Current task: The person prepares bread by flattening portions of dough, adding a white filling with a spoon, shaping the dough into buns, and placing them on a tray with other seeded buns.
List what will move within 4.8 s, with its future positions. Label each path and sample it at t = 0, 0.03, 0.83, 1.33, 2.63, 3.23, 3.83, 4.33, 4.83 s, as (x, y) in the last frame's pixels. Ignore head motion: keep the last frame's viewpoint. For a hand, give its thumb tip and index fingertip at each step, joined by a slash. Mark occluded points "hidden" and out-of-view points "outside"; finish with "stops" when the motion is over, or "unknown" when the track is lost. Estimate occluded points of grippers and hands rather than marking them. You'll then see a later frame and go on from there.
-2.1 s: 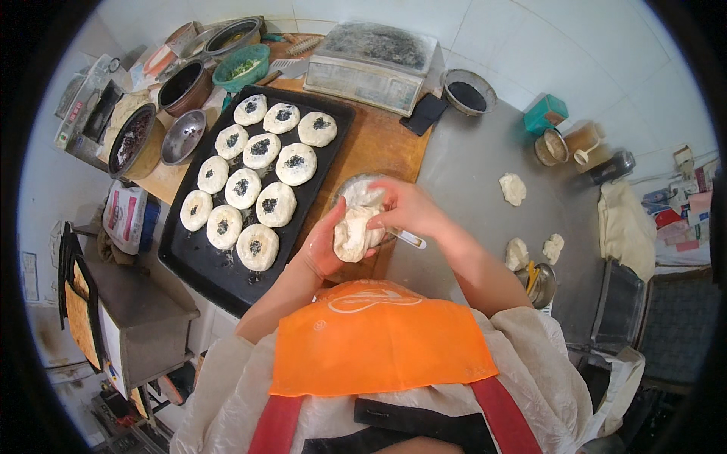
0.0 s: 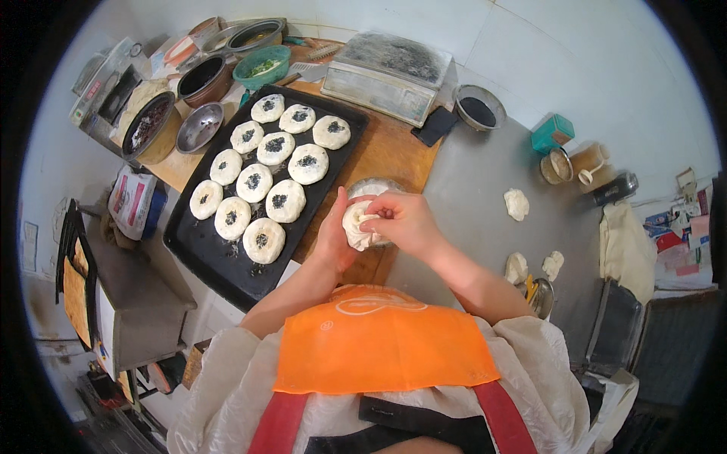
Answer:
filled dough bun: (360, 225) (361, 224) (457, 182) (476, 107) (558, 167) (355, 188) (189, 242) (198, 249) (229, 232)
left hand: (339, 188)/(373, 196) (340, 188)/(374, 196) (431, 155)/(442, 174) (399, 184)/(414, 199) (427, 182)/(435, 197) (308, 176)/(354, 176) (164, 248)/(182, 222) (184, 230)/(199, 206) (209, 221)/(233, 208)
right hand: (366, 227)/(366, 210) (367, 227)/(367, 211) (461, 178)/(453, 161) (476, 111)/(479, 100) (561, 165)/(565, 161) (373, 194)/(368, 180) (205, 238)/(200, 210) (211, 253)/(201, 232) (235, 226)/(225, 202)

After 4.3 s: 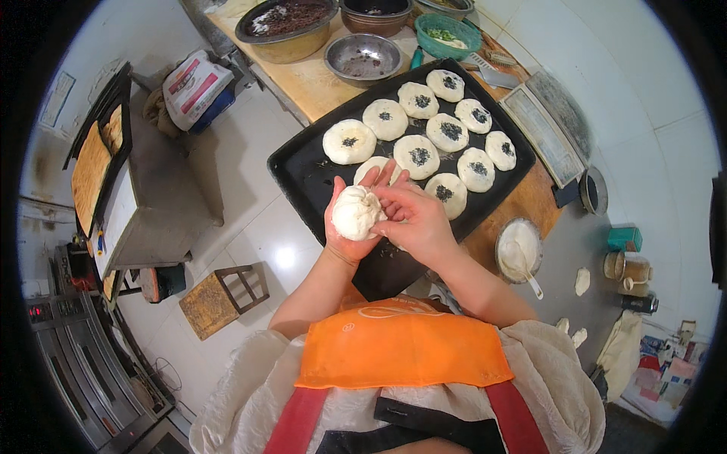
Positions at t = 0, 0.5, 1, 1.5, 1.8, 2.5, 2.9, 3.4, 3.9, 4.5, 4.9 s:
filled dough bun: (357, 212) (405, 211) (459, 242) (495, 270) (492, 274) (440, 263) (414, 267) (376, 241) (355, 227) (337, 202) (303, 172)
left hand: (336, 175)/(380, 161) (369, 180)/(407, 181) (423, 203)/(451, 205) (464, 225)/(482, 225) (456, 228)/(476, 228) (400, 226)/(429, 220) (376, 228)/(402, 217) (343, 213)/(374, 205) (270, 208)/(287, 195) (310, 194)/(342, 191) (263, 188)/(254, 180)
right hand: (379, 227)/(375, 197) (431, 215)/(425, 179) (467, 247)/(464, 228) (496, 274)/(492, 254) (490, 270)/(486, 260) (473, 267)/(472, 226) (421, 264)/(420, 256) (396, 254)/(395, 206) (373, 232)/(348, 217) (352, 234)/(357, 173) (312, 190)/(315, 150)

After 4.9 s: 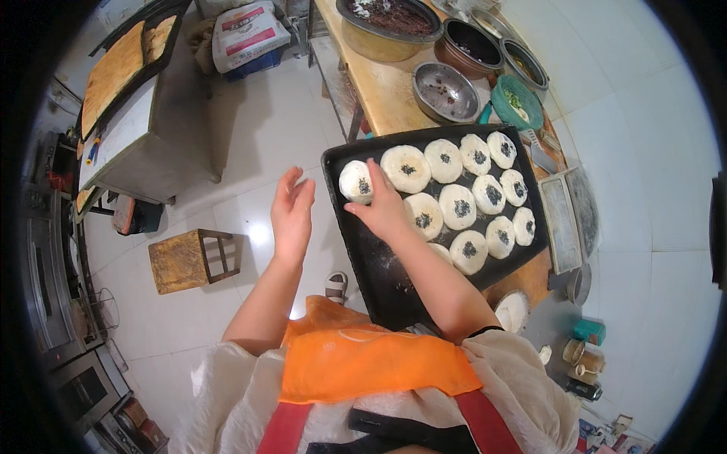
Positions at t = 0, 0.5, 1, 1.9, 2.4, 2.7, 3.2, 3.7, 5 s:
filled dough bun: (358, 182) (353, 177) (356, 177) (371, 188) stops
piece of white dough: (545, 354) (545, 354) (545, 354) (545, 354) (542, 345) (555, 359) (551, 391) (588, 447) (588, 447)
yellow-handled pastry brush: hidden hidden hidden (513, 412) (513, 412) (513, 412) (513, 412) (506, 404) (499, 426)
left hand: (312, 181)/(299, 165) (361, 246)/(340, 217) (359, 247)/(339, 216) (371, 189)/(361, 159) (519, 340)/(541, 319) (548, 344)/(542, 335) (550, 353)/(534, 350) outside outside
right hand: (354, 201)/(373, 162) (344, 209)/(344, 172) (343, 202)/(337, 180) (536, 324)/(536, 319) (535, 338)/(541, 340) (546, 347)/(552, 337) (539, 366)/(541, 364) (501, 403)/(507, 405) (504, 439)/(502, 437)

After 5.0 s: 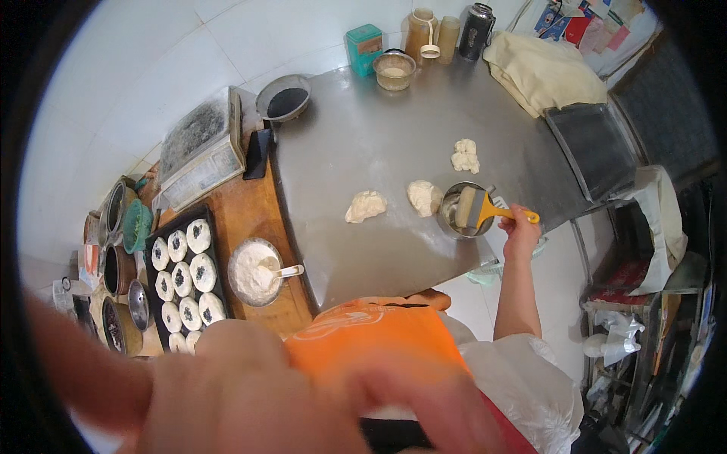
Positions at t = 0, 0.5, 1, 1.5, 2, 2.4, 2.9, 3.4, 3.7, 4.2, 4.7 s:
piece of white dough: (366, 205) (350, 205) (344, 205) (341, 205) (216, 269) (190, 293) (193, 306) (190, 329) (157, 345) (172, 320) (194, 315)
yellow-handled pastry brush: (488, 210) (438, 197) (451, 221) stops
left hand: outside (319, 170)/(369, 167) (303, 185)/(350, 177) (241, 214)/(281, 189) (254, 223)/(272, 215) (227, 230)/(246, 228) (236, 252)/(261, 240) (222, 249)/(244, 243) (211, 274)/(237, 250) (219, 261)/(229, 253) (228, 248)/(255, 251)
right hand: (512, 204)/(511, 205) (471, 193)/(470, 189) (353, 243)/(341, 195) (346, 215)/(343, 193) (280, 208)/(284, 199) (251, 216)/(262, 221) (239, 216)/(246, 228) (229, 221)/(243, 244) (241, 308)/(237, 290) (240, 256)/(242, 244) (238, 239)/(251, 247)

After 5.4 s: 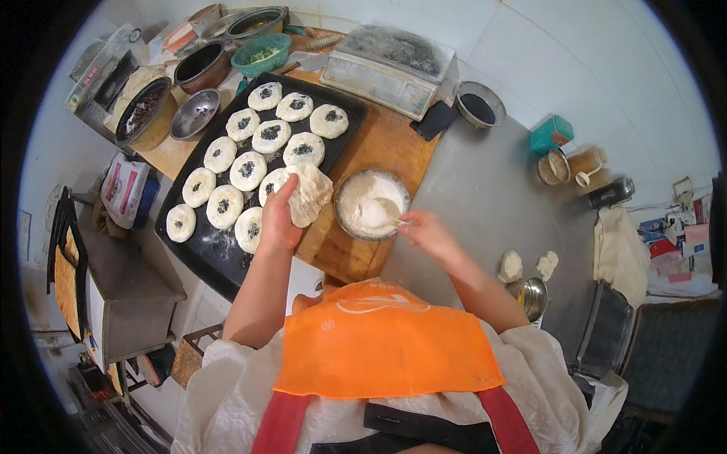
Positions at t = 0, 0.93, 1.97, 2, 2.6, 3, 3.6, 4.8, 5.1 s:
piece of white dough: (307, 193) (342, 210) (363, 210) (364, 209) (362, 215) (332, 195) (330, 199) (368, 214) (359, 224)
metal spoon: (395, 217) (396, 226) (383, 220) (384, 219) (387, 216) (399, 192) (399, 211) (369, 243) (369, 243)
left hand: (290, 175)/(306, 170) (322, 194)/(341, 187) (342, 185)/(364, 186) (342, 185)/(364, 186) (338, 188)/(366, 187) (307, 177)/(332, 171) (307, 180)/(332, 175) (343, 179)/(378, 187) (350, 184)/(379, 200)
right hand: (400, 227)/(404, 227) (405, 238)/(400, 230) (387, 258)/(379, 231) (388, 256)/(380, 229) (406, 221)/(400, 218) (411, 208)/(408, 199) (416, 223)/(409, 220) (385, 226)/(382, 199) (386, 224)/(386, 208)

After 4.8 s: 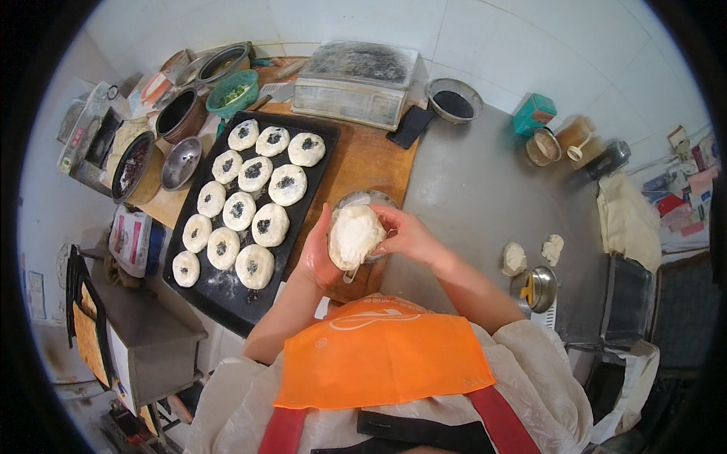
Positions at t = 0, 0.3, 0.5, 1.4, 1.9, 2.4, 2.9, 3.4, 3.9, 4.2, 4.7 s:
left hand: (324, 206)/(360, 208) (332, 210)/(364, 220) (342, 212)/(374, 222) (347, 208)/(374, 215) (326, 205)/(355, 209) (348, 208)/(368, 219) (334, 193)/(365, 206) (332, 204)/(359, 205) (344, 202)/(371, 211) (342, 194)/(372, 204) (333, 197)/(362, 198)
right hand: (372, 245)/(366, 219) (374, 242)/(372, 226) (371, 234)/(368, 219) (373, 218)/(374, 200) (356, 249)/(357, 230) (367, 233)/(361, 221) (365, 223)/(362, 216) (361, 235)/(360, 227) (364, 240)/(358, 225) (359, 236)/(358, 224) (365, 235)/(358, 219)

